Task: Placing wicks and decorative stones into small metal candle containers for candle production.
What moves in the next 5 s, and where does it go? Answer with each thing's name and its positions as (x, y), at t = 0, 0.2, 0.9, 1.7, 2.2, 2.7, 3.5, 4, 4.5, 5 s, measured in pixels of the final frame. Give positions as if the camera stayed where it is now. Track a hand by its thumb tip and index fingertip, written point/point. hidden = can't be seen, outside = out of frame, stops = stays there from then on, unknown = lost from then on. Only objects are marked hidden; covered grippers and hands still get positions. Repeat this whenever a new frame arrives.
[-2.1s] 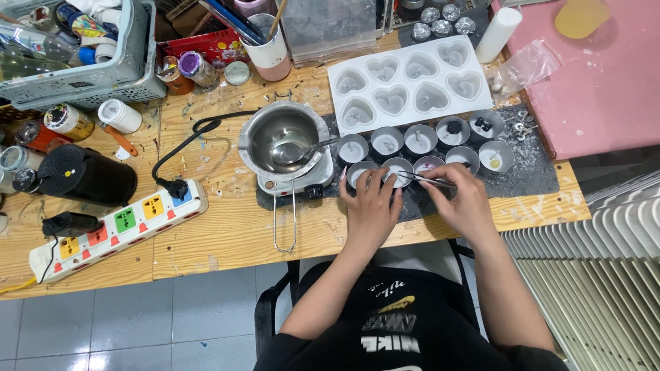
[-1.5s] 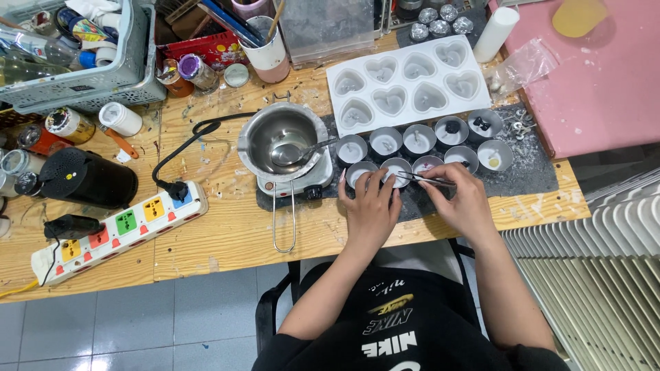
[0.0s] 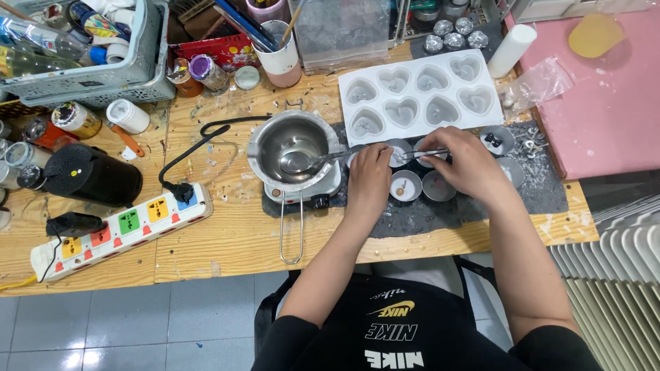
metal tweezers: (425, 154) (422, 152) (421, 145) (423, 149) (425, 149) (446, 141) (459, 150) (467, 155) (467, 159) (427, 162)
left hand: (387, 167)/(391, 150) (386, 167)/(389, 149) (388, 167)/(390, 151) (389, 168)/(389, 154) (394, 167)/(390, 152) (394, 167)/(391, 151) (413, 175)/(418, 158) (416, 174)/(420, 155) (413, 175)/(419, 158) (368, 215)/(372, 199)
right hand: (423, 160)/(425, 147) (420, 160)/(423, 147) (420, 150)/(427, 141) (423, 155)/(430, 143) (424, 155)/(432, 144) (434, 149)/(445, 139) (455, 155)/(468, 145) (463, 158)/(479, 151) (463, 162)/(480, 157) (424, 168)/(439, 155)

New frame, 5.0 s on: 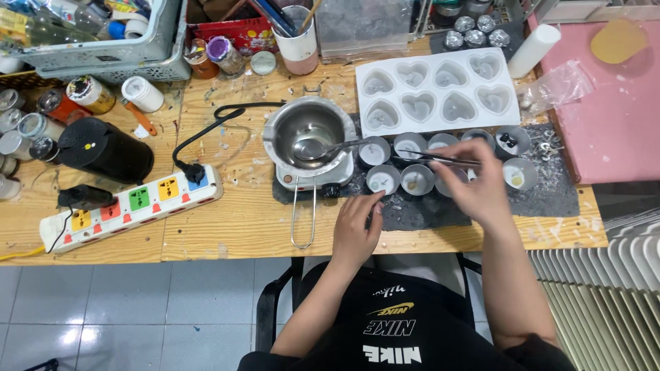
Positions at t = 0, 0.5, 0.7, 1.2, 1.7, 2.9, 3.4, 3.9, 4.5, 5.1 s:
metal tweezers: (441, 159) (401, 142) (404, 146) (416, 148) (415, 178) (402, 111) (410, 112) (401, 111) (401, 112) (402, 75)
left hand: (378, 208)/(383, 193) (381, 212)/(383, 194) (380, 212)/(383, 193) (379, 211)/(380, 193) (377, 210)/(374, 189) (378, 208)/(374, 188) (378, 208)/(374, 189) (379, 208)/(375, 189) (379, 208)/(374, 187) (377, 205)/(372, 183)
right hand: (438, 164)/(454, 152) (396, 146)/(408, 136) (402, 149)/(416, 140) (410, 154)/(426, 144) (412, 184)/(424, 172) (399, 115)/(411, 106) (409, 114)/(421, 104) (399, 114)/(410, 105) (400, 115)/(412, 105) (400, 78)/(412, 68)

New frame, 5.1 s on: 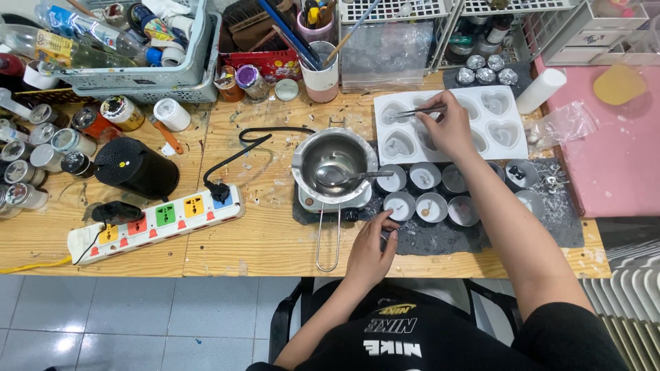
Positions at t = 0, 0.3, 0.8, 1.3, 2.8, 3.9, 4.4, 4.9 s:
metal tweezers: (421, 111) (419, 108) (462, 101) (454, 111) (491, 146) (480, 144) (518, 138) (621, 214)
left hand: (395, 235)/(390, 213) (396, 235)/(392, 213) (396, 238)/(392, 215) (398, 238)/(394, 217) (424, 232)/(424, 216) (437, 163)/(441, 143) (435, 167)/(437, 147) (434, 223)/(442, 210)
right hand: (419, 114)/(431, 106) (416, 112)/(428, 104) (459, 102)/(474, 95) (450, 112)/(462, 108) (489, 150)/(499, 139) (470, 147)/(477, 141) (515, 143)/(522, 131) (605, 209)/(615, 203)

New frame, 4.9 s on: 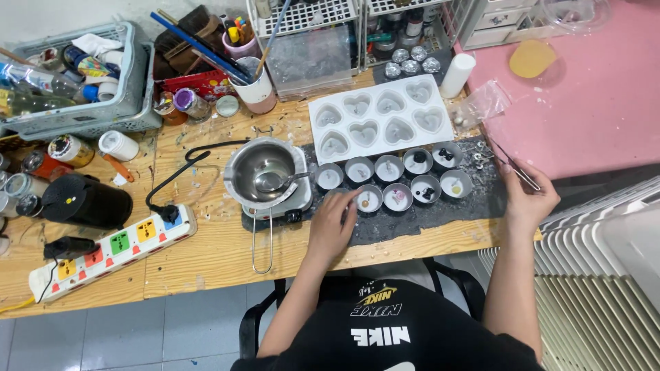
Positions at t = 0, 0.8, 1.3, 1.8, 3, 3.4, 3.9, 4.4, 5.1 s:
metal tweezers: (519, 169) (502, 154) stops
metal candle cup with black stones: (425, 190) (425, 190) (425, 190) (425, 190) (424, 190) (429, 188) (422, 186) (436, 173) (483, 175)
left hand: (354, 206)/(360, 191) (364, 237)/(372, 231) (394, 235)/(399, 221) (388, 234)/(390, 223) (402, 234)/(408, 217) (406, 235)/(408, 216) (425, 234)/(417, 216) (426, 240)/(419, 212) (425, 239)/(422, 222)
right hand: (509, 166)/(518, 160) (458, 189)/(480, 161) (443, 199)/(466, 171) (389, 210)/(400, 184) (414, 206)/(434, 179) (422, 200)/(438, 178) (416, 200)/(433, 176) (426, 188)/(443, 159) (468, 189)/(491, 158)

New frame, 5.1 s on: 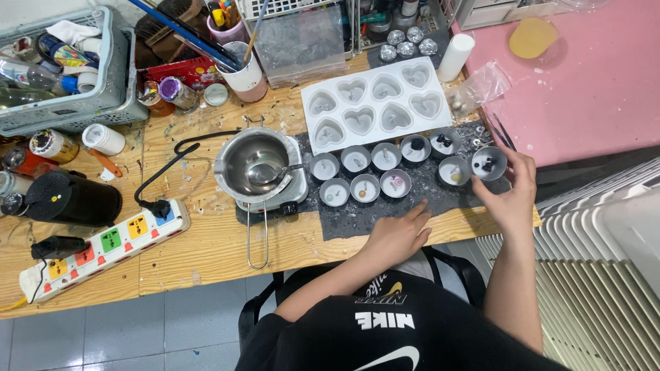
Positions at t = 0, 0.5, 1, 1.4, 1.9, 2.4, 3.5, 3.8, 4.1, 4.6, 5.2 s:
metal candle cup with black stones: (489, 164) (477, 175) (463, 175) (458, 175) stops
metal candle cup with yellow stone: (454, 172) (453, 171) (427, 179) stops
left hand: (428, 231)/(425, 213) (450, 200)/(449, 179) (425, 195)/(419, 196) (437, 198)/(427, 180) (402, 214)/(400, 201) (338, 211)/(339, 204) (338, 222)/(318, 198) (334, 222)/(317, 200) (335, 218)/(317, 197) (334, 225)/(311, 200) (336, 215)/(319, 200)
right hand: (474, 179)/(498, 147) (466, 187)/(489, 161) (452, 187)/(470, 158) (448, 189)/(469, 161) (433, 200)/(461, 162) (367, 207)/(369, 201) (331, 211)/(334, 202) (326, 209)/(335, 183) (332, 204)/(348, 177) (329, 216)/(340, 179) (360, 206)/(371, 174)

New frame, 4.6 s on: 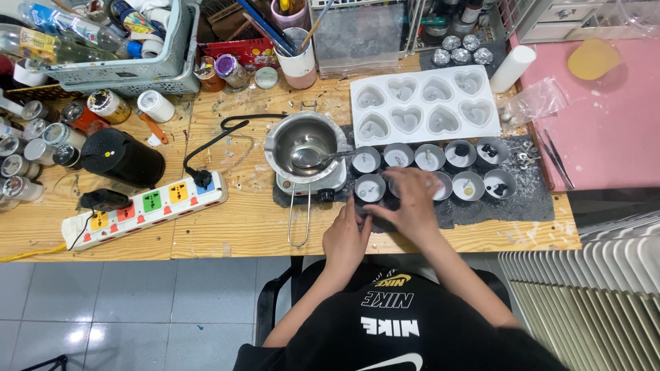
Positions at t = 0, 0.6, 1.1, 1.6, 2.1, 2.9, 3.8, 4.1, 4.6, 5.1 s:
left hand: (370, 219)/(351, 192) (373, 210)/(357, 194) (386, 211)/(373, 191) (395, 184)/(386, 167) (400, 187)/(388, 170) (397, 190)/(384, 178) (384, 214)/(377, 198) (385, 215)/(379, 196) (396, 219)/(398, 201) (395, 227)/(400, 212)
right hand: (368, 210)/(385, 174) (399, 204)/(415, 173) (424, 203)/(446, 171) (426, 173)/(450, 141) (425, 176)/(439, 140) (394, 173)/(407, 138) (367, 179)/(385, 152) (366, 177)/(388, 151) (453, 172)/(471, 137) (480, 182)/(518, 138)

